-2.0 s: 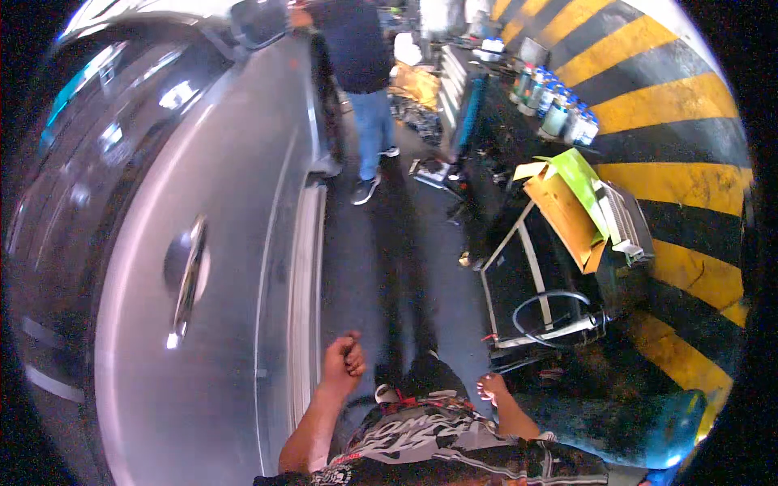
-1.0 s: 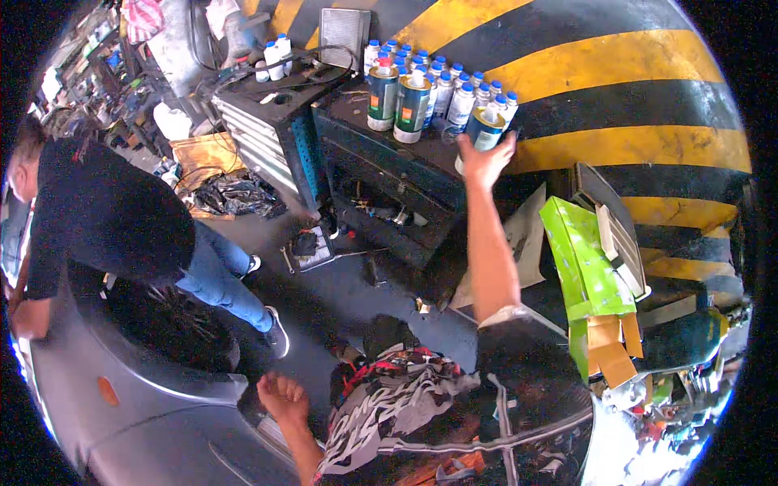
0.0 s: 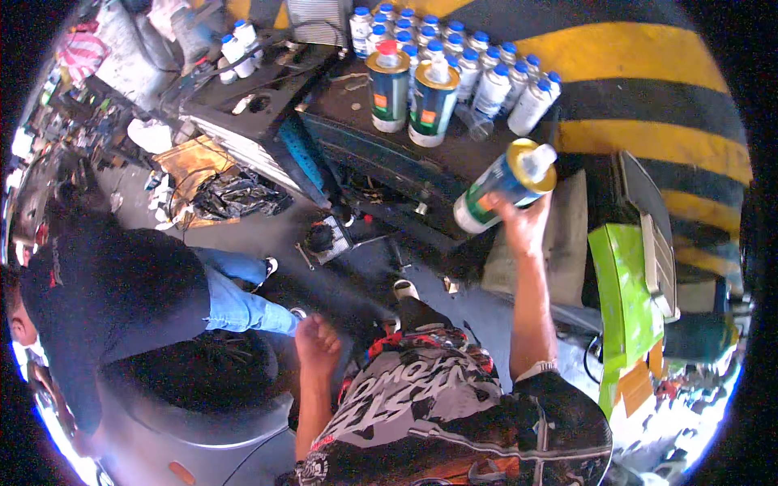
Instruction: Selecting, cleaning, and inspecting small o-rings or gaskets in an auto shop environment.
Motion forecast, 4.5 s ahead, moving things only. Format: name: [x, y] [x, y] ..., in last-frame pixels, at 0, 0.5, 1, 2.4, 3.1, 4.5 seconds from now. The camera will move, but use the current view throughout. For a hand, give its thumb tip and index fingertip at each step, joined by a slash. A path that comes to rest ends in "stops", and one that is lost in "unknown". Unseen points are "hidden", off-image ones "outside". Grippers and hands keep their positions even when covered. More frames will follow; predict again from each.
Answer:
green and blue can with gold top and white spout: [504, 186] [507, 356] [518, 423] [613, 462] [638, 469] hidden
left hand: [309, 315]/[318, 321] [403, 284]/[401, 295] [537, 330]/[525, 335] [628, 345]/[620, 341] [668, 399]/[666, 398] outside
right hand: [492, 198]/[530, 165] [484, 369]/[523, 358] [501, 413]/[524, 432] [615, 453]/[609, 465] [639, 464]/[631, 475] unknown

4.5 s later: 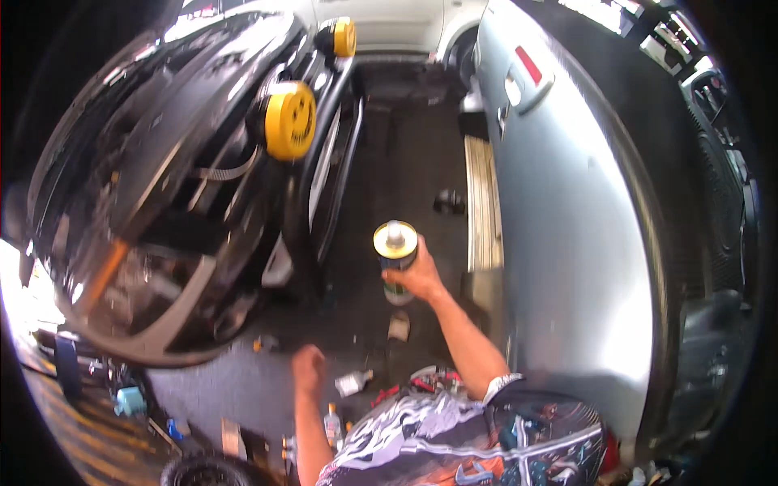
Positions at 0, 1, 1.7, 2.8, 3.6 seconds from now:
green and blue can with gold top and white spout: [396, 259] [432, 90] [432, 28] [514, 46] [583, 64]
right hand: [387, 273]/[407, 235] [424, 91]/[440, 82] [428, 29]/[438, 25] [510, 43]/[522, 48] [580, 61]/[590, 66]

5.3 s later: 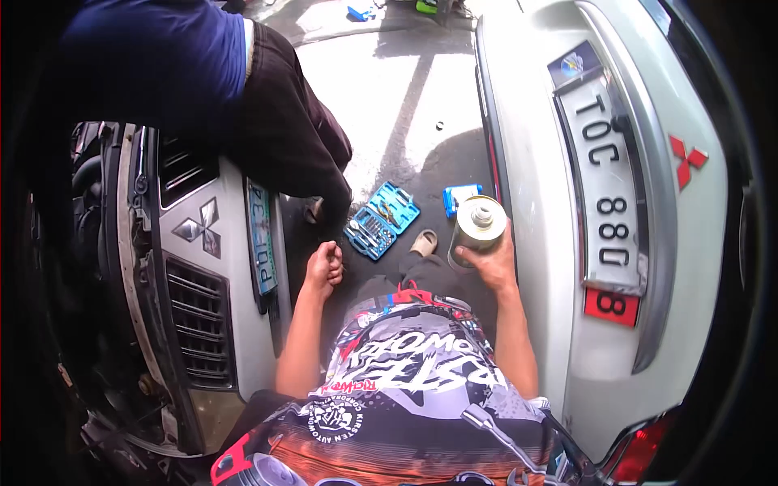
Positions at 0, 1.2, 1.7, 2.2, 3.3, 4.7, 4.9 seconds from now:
green and blue can with gold top and white spout: [477, 230] outside outside [205, 4] outside outside outside
left hand: [332, 239]/[336, 253] outside [239, 1]/outside [184, 34]/[188, 31] [166, 8]/[167, 7] outside [174, 6]/[172, 7]
right hand: [459, 250]/[488, 213] outside outside [207, 4]/[203, 2] outside outside outside

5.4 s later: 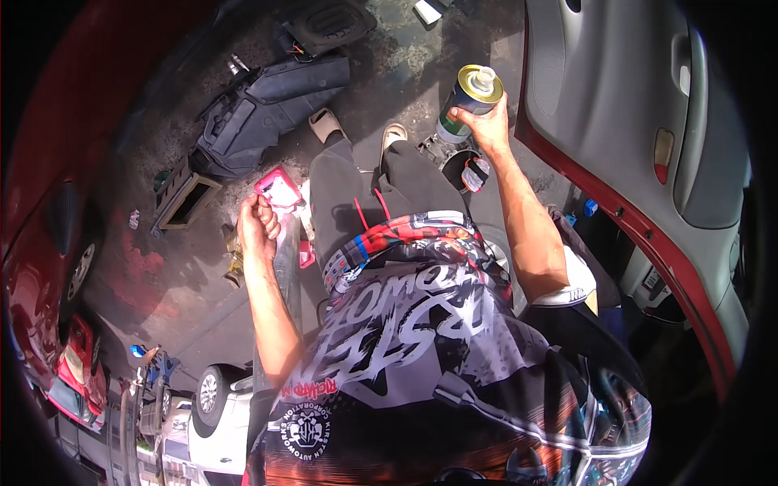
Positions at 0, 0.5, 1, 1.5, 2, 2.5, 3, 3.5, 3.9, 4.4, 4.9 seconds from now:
green and blue can with gold top and white spout: [469, 103] [431, 101] [388, 97] [376, 96] [368, 100] [384, 84] [407, 91] [406, 92] [405, 94] [408, 98] [402, 99]
left hand: [251, 193]/[261, 204] [301, 204]/[308, 216] [328, 129]/[333, 140] [332, 104]/[333, 114] [337, 104]/[339, 114] [336, 102]/[339, 112] [335, 111]/[337, 123] [333, 116]/[335, 128] [332, 120]/[333, 132] [337, 127]/[337, 138] [337, 125]/[336, 136]
right hand: [454, 110]/[486, 85] [420, 112]/[443, 89] [383, 108]/[402, 84] [382, 106]/[401, 73] [396, 103]/[401, 89] [431, 76]/[438, 73] [423, 116]/[431, 113] [416, 126]/[424, 114] stops

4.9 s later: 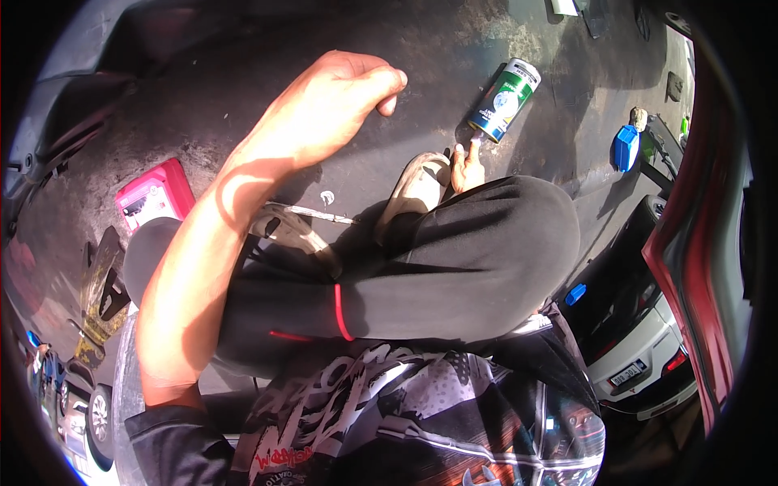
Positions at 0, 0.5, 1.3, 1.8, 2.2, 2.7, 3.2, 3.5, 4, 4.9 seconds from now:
green and blue can with gold top and white spout: [503, 102] [539, 81] [548, 97] stops
small black rubber seal ring: hidden hidden [380, 29] [403, 31] [407, 46] [428, 53] [499, 22] [492, 17] [474, 10] outside
left hand: [403, 80]/[373, 112] [390, 11]/[388, 47] outside outside outside outside [461, 4]/[480, 8] [473, 10]/[480, 3] [460, 12]/outside outside
right hand: [458, 145]/[473, 135] [572, 103]/[569, 104] [584, 122]/[576, 104] [483, 126]/[452, 46] [462, 119]/[421, 56] [444, 94]/[435, 42] [515, 12]/[487, 26] [512, 8]/[480, 9] [492, 3]/outside [451, 29]/outside

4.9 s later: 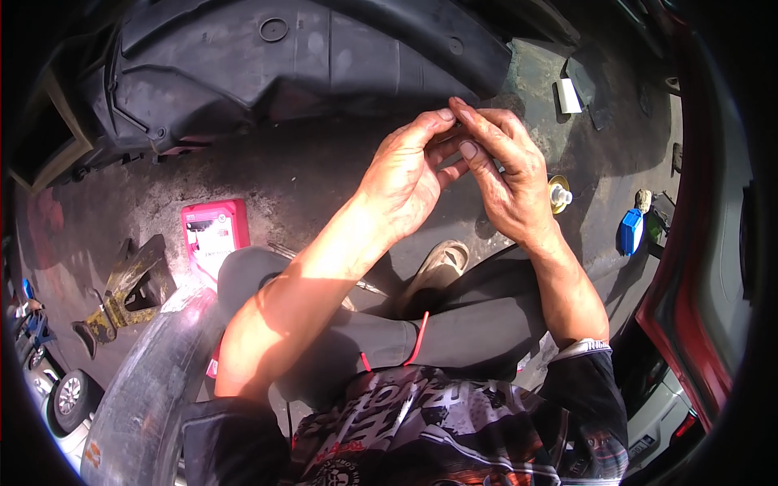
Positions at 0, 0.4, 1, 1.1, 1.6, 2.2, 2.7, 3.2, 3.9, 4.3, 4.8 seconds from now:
small black rubber seal ring: [450, 103] [437, 90] [464, 110] [454, 106] [447, 119] [464, 181] [528, 231] [719, 290] hidden hidden hidden
red, orange and white rag: hidden hidden hidden hidden hidden [521, 342] [572, 352] hidden hidden hidden hidden
left hand: [439, 110]/[455, 116] [419, 90]/[436, 91] [453, 109]/[467, 103] [446, 105]/[462, 101] [439, 115]/[457, 116] [468, 176]/[464, 186] [531, 225]/[527, 232] unknown
right hand: [466, 148]/[456, 104] [468, 153]/[461, 103] [473, 154]/[463, 87] [468, 163]/[457, 93] [532, 127]/[549, 80] [516, 350]/[536, 359] [575, 367]/[573, 356] unknown

